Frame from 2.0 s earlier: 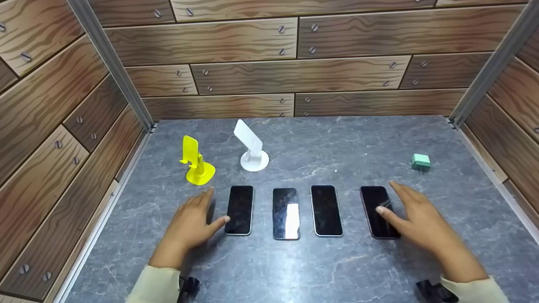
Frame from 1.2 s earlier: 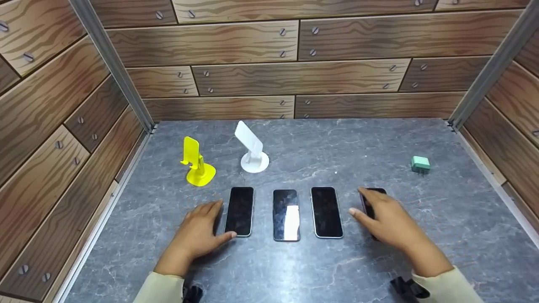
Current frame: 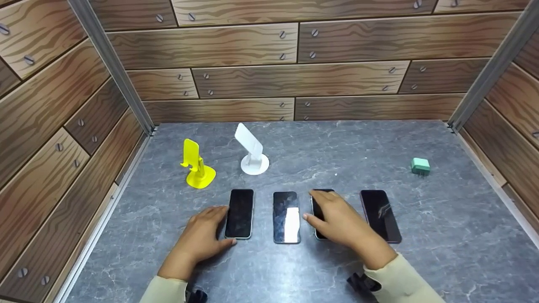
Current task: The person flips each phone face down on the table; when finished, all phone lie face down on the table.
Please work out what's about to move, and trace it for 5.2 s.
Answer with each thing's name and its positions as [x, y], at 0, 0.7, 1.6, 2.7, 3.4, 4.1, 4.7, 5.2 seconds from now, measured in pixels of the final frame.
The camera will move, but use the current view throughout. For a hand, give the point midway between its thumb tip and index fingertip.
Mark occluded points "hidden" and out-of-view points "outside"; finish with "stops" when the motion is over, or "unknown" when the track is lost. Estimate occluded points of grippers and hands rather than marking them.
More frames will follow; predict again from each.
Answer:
mint green phone: [240, 214] [240, 214] [240, 213] [237, 208] [239, 212] [229, 216] [225, 218] [222, 219]
left hand: [241, 224] [243, 224] [243, 225] [243, 225] [242, 214] [233, 191] [221, 194] [221, 195]
right hand: [313, 204] [291, 210] [257, 223] [253, 216] [255, 225] [246, 228] [238, 230] [243, 233]

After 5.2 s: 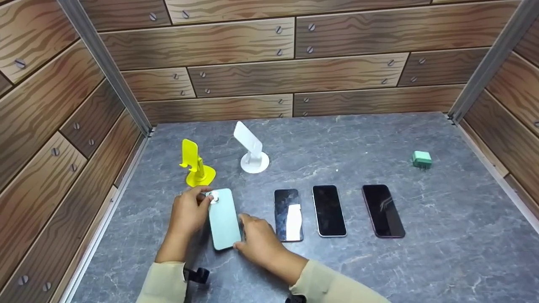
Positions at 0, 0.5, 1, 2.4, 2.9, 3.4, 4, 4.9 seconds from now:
left hand: [222, 194] [223, 195] [224, 197] [221, 205] [221, 205] [221, 206] [229, 203] [286, 224]
right hand: [246, 232] [244, 233] [243, 234] [240, 232] [244, 230] [293, 215] [300, 219] [299, 220]

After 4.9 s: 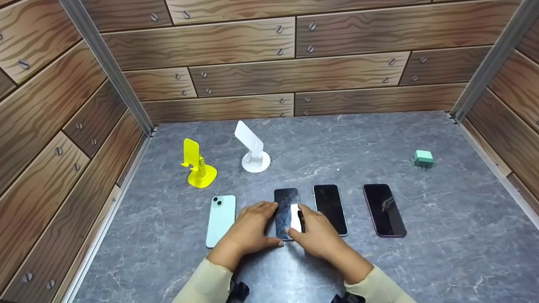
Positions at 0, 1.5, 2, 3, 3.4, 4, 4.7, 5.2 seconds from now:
white phone: [287, 214] [284, 211] [282, 210] [274, 214] [273, 216] [276, 218] stops
left hand: [287, 223] [286, 225] [285, 215] [276, 188] [273, 190] [275, 192] [276, 199] [276, 201]
right hand: [300, 219] [300, 224] [300, 226] [291, 230] [287, 236] [294, 234] stops

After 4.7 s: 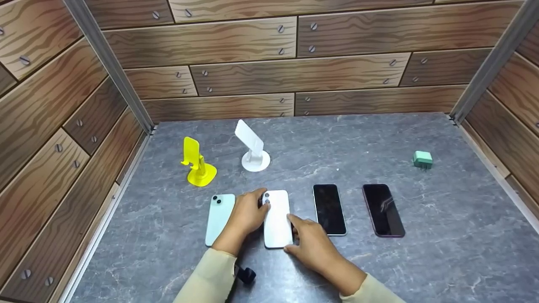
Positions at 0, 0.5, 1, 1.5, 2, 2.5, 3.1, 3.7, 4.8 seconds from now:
left hand: [275, 199] [276, 200] [277, 202] [279, 205] [279, 205] [280, 205] [280, 205] [320, 217] [329, 228]
right hand: [294, 233] [293, 234] [293, 236] [294, 236] [333, 215] [347, 216] [343, 219] [343, 221] [347, 217]

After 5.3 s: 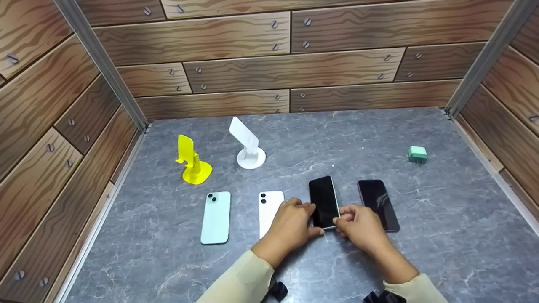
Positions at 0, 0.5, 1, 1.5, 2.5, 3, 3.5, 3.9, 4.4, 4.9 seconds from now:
light blue phone: [324, 203] [323, 201] [318, 207] [316, 208] [327, 212] stops
left hand: [325, 224] [320, 197] [319, 180] [314, 184] [320, 192] [319, 196] [323, 202] [326, 206] stops
right hand: [340, 220] [341, 218] [336, 222] [325, 228] [341, 228] [342, 228] [341, 230] [341, 231] [373, 213] [400, 210]

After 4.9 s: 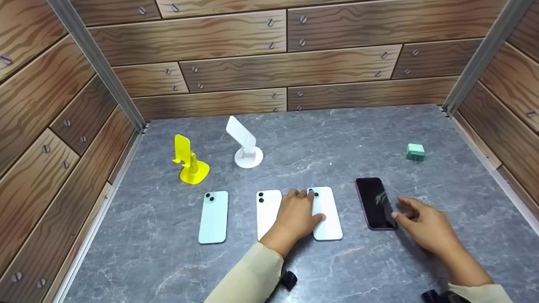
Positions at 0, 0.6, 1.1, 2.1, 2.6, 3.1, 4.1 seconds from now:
left hand: [325, 204] [332, 201] [368, 210] [377, 218] [378, 219] [378, 218] [369, 186]
right hand: [398, 208] [392, 210] [392, 211] [394, 209] [395, 218] [396, 222] [403, 228]

